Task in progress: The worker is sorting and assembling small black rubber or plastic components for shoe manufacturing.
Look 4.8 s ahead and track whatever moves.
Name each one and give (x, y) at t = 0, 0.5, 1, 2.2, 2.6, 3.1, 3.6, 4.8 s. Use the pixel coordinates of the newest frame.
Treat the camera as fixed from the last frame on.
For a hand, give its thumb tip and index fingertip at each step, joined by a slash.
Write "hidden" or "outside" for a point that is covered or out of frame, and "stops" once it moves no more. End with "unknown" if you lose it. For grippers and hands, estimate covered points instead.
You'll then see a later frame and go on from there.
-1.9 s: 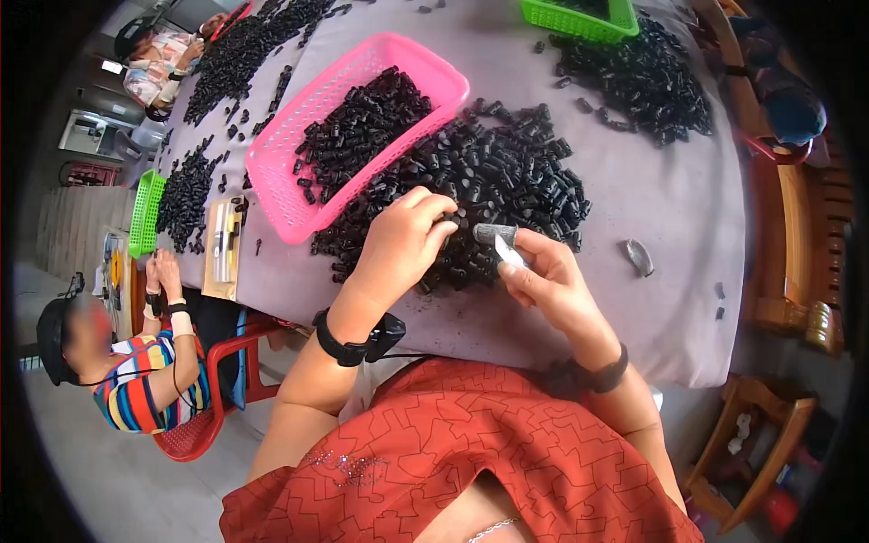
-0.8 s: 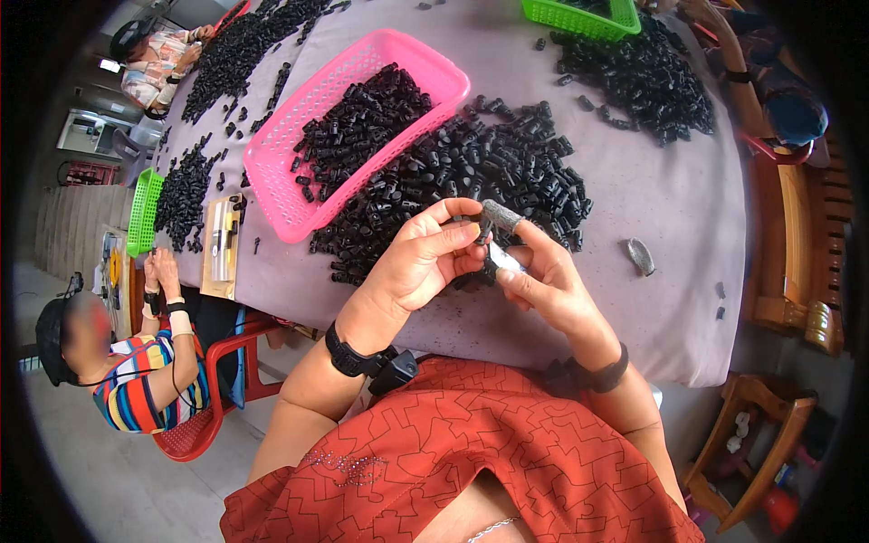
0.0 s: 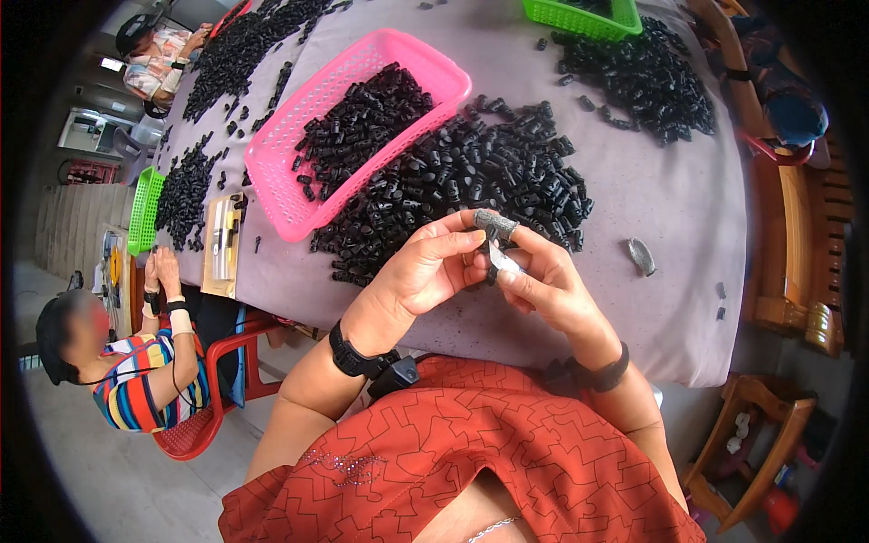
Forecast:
small trimming blade with white wrapped handle: (502, 262) (512, 243) (518, 232) (521, 239) (459, 325) (455, 311) (490, 218) (492, 210)
small black rubber piece: (486, 243) (488, 239) (461, 218) hidden hidden hidden hidden hidden
small black rubber piece: hidden hidden hidden hidden (357, 282) (390, 276) hidden hidden
left hand: (476, 230)/(490, 217) (475, 232)/(494, 213) (448, 215)/(466, 195) (391, 200)/(374, 152) (374, 304)/(360, 279) (401, 294)/(388, 263) (429, 229)/(416, 168) (426, 196)/(432, 172)
right hand: (500, 271)/(486, 220) (507, 250)/(492, 228) (512, 238)/(500, 229) (506, 252)/(497, 218) (469, 339)/(463, 314) (458, 335)/(454, 306) (485, 245)/(476, 210) (486, 228)/(486, 208)

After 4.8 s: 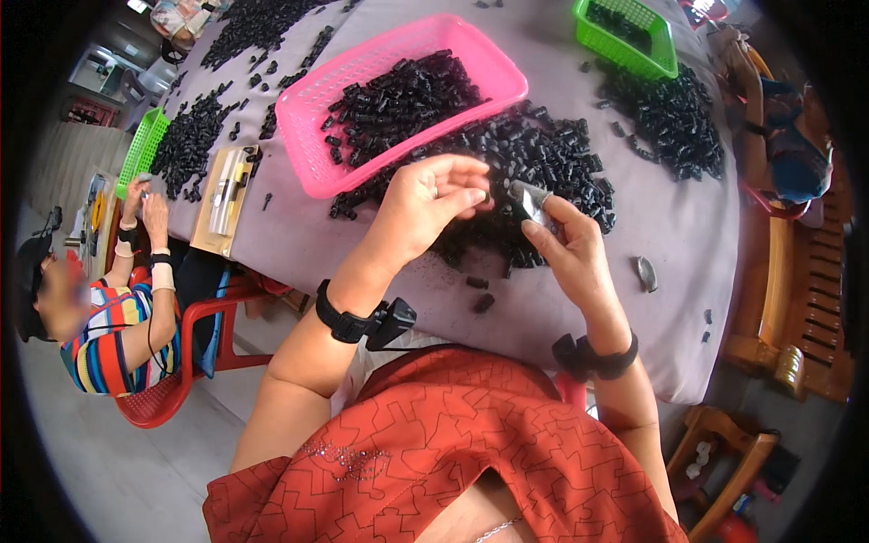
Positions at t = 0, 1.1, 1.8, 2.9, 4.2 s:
small trimming blade with white wrapped handle: (534, 209) (518, 244) (525, 250) (552, 229) (552, 238)
small black rubber piece: (494, 185) (501, 220) (505, 231) hidden hidden
left hand: (477, 183)/(484, 162) (499, 219)/(508, 192) (500, 217)/(514, 196) (420, 101)/(411, 68) (495, 224)/(500, 208)
right hand: (526, 224)/(526, 207) (518, 255)/(513, 215) (527, 262)/(509, 216) (547, 235)/(533, 194) (547, 244)/(534, 222)

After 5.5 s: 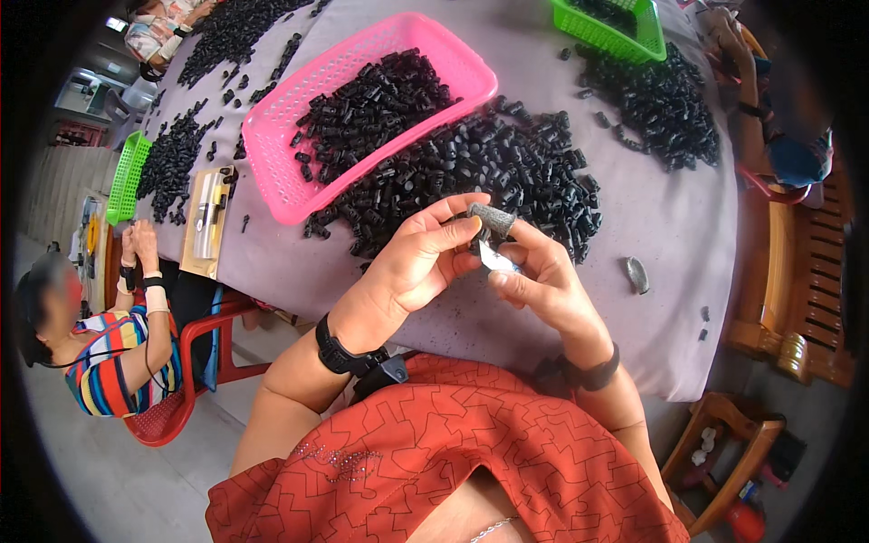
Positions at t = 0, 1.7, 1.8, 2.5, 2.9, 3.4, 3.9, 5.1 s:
small trimming blade with white wrapped handle: (496, 261) (517, 238) (515, 239) (514, 237) (505, 256) (501, 263) (517, 243) (501, 263)
small black rubber piece: hidden hidden hidden (459, 200) (486, 229) (482, 237) (465, 210) (482, 240)
left hand: (470, 217)/(486, 196) (368, 142)/(358, 109) (386, 159)/(380, 127) (454, 205)/(455, 192) (475, 219)/(491, 185) (474, 222)/(496, 194) (459, 208)/(478, 188) (477, 225)/(494, 200)
right hand: (492, 275)/(482, 218) (514, 241)/(497, 212) (512, 242)/(495, 215) (510, 248)/(496, 213) (504, 269)/(492, 209) (499, 277)/(486, 218) (511, 256)/(500, 206) (500, 275)/(482, 221)

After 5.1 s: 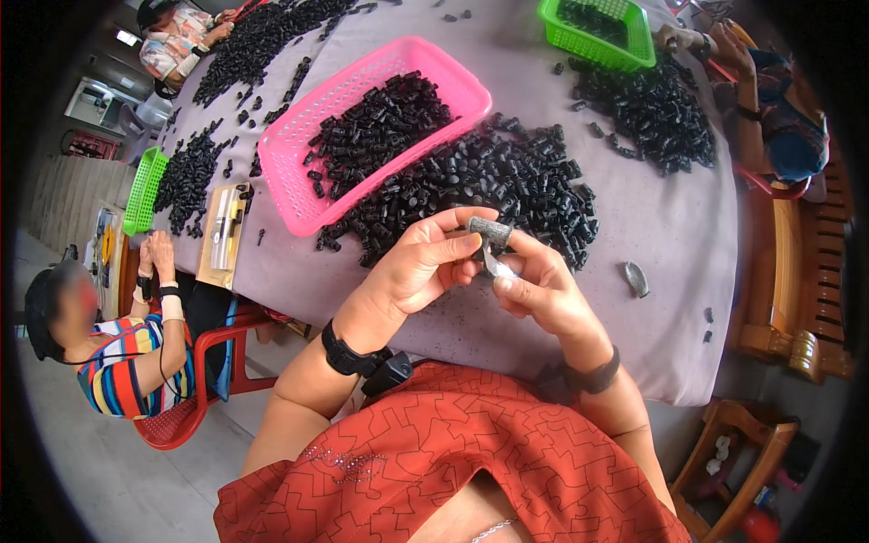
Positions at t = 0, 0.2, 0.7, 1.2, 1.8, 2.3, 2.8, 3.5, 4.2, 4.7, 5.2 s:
small trimming blade with white wrapped handle: (498, 269) (497, 267) (501, 261) (500, 260) (500, 263) (501, 262) (513, 241) (513, 242) (505, 254) (498, 266) (495, 270)
small black rubber piece: hidden hidden hidden hidden hidden hidden hidden (471, 218) (477, 228) (481, 246) (479, 247)
left hand: (475, 233)/(492, 210) (473, 235)/(493, 214) (474, 239)/(494, 219) (475, 240)/(495, 218) (473, 240)/(495, 218) (473, 240)/(497, 218) (405, 176)/(407, 142) (459, 220)/(463, 215) (468, 218)/(484, 199) (475, 232)/(488, 200) (471, 233)/(489, 208)
right hand: (496, 279)/(480, 230) (497, 277)/(479, 232) (500, 271)/(481, 236) (500, 271)/(481, 233) (501, 272)/(479, 234) (499, 271)/(478, 234) (511, 247)/(494, 219) (509, 253)/(497, 220) (506, 262)/(494, 218) (496, 276)/(481, 226) (494, 281)/(477, 230)

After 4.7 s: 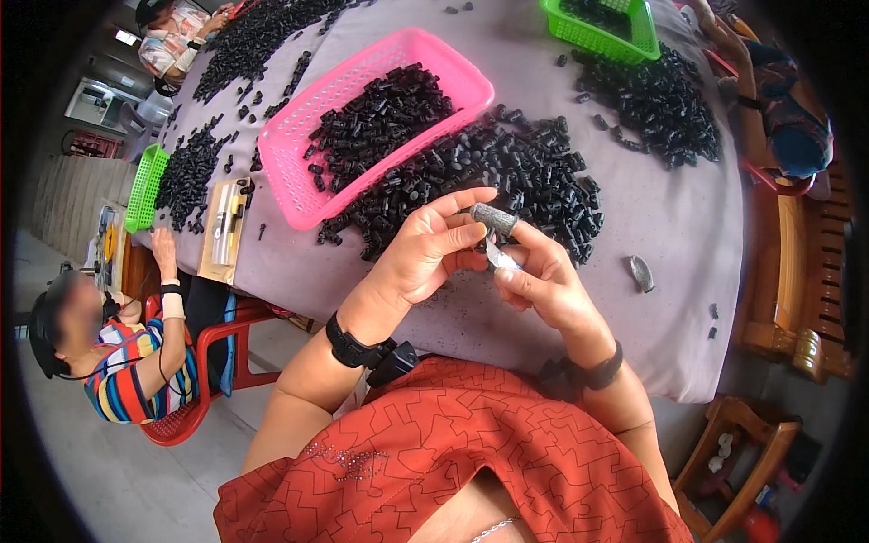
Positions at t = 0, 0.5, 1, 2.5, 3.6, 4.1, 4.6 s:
small trimming blade with white wrapped handle: (501, 259) (498, 264) (504, 249) (501, 245) (512, 239) (509, 240) (506, 244)
small black rubber piece: hidden hidden hidden hidden (449, 208) (467, 214) (472, 219)
left hand: (478, 225)/(491, 192) (474, 226)/(492, 200) (475, 231)/(495, 205) (469, 222)/(488, 205) (442, 220)/(450, 200) (457, 209)/(466, 190) (461, 214)/(473, 194)
right hand: (499, 270)/(484, 219) (497, 275)/(480, 222) (501, 261)/(484, 220) (496, 261)/(478, 228) (507, 247)/(493, 232) (505, 250)/(492, 232) (503, 255)/(495, 211)

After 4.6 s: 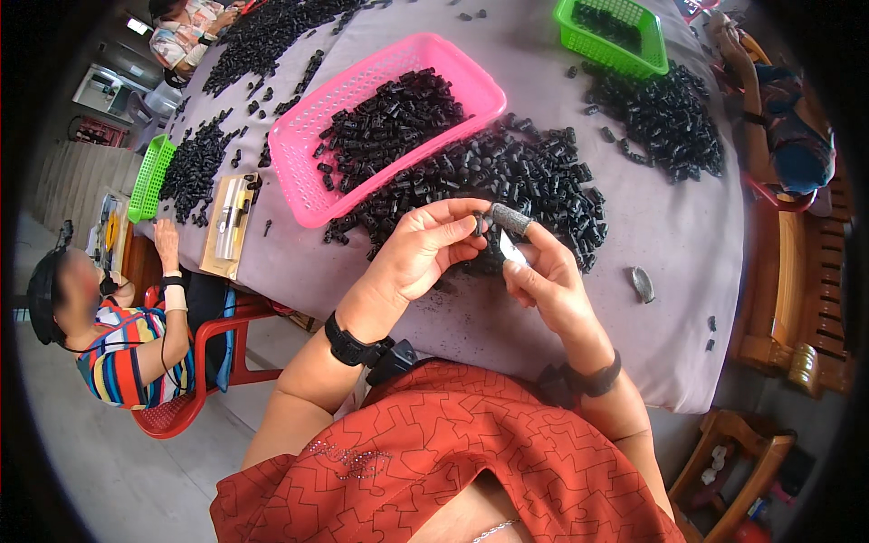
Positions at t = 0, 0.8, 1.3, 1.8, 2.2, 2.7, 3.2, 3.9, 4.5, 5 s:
small trimming blade with white wrapped handle: (512, 251) (500, 266) (501, 267) (499, 269) (502, 267) (506, 257) (517, 243) stops
small black rubber piece: (479, 225) (487, 249) (486, 252) (486, 253) (486, 256) (486, 245) (480, 231) (473, 233) hidden hidden
left hand: (468, 219)/(481, 200) (481, 233)/(500, 215) (481, 238)/(502, 220) (478, 238)/(501, 221) (480, 238)/(501, 222) (476, 230)/(498, 215) (466, 225)/(485, 211) (462, 223)/(484, 211) (324, 153)/(327, 130) (361, 157)/(357, 137)
right hand: (509, 262)/(502, 218) (499, 276)/(488, 224) (501, 278)/(486, 228) (499, 280)/(484, 232) (501, 278)/(484, 236) (504, 269)/(491, 230) (511, 254)/(501, 224) (507, 255)/(498, 241) stops

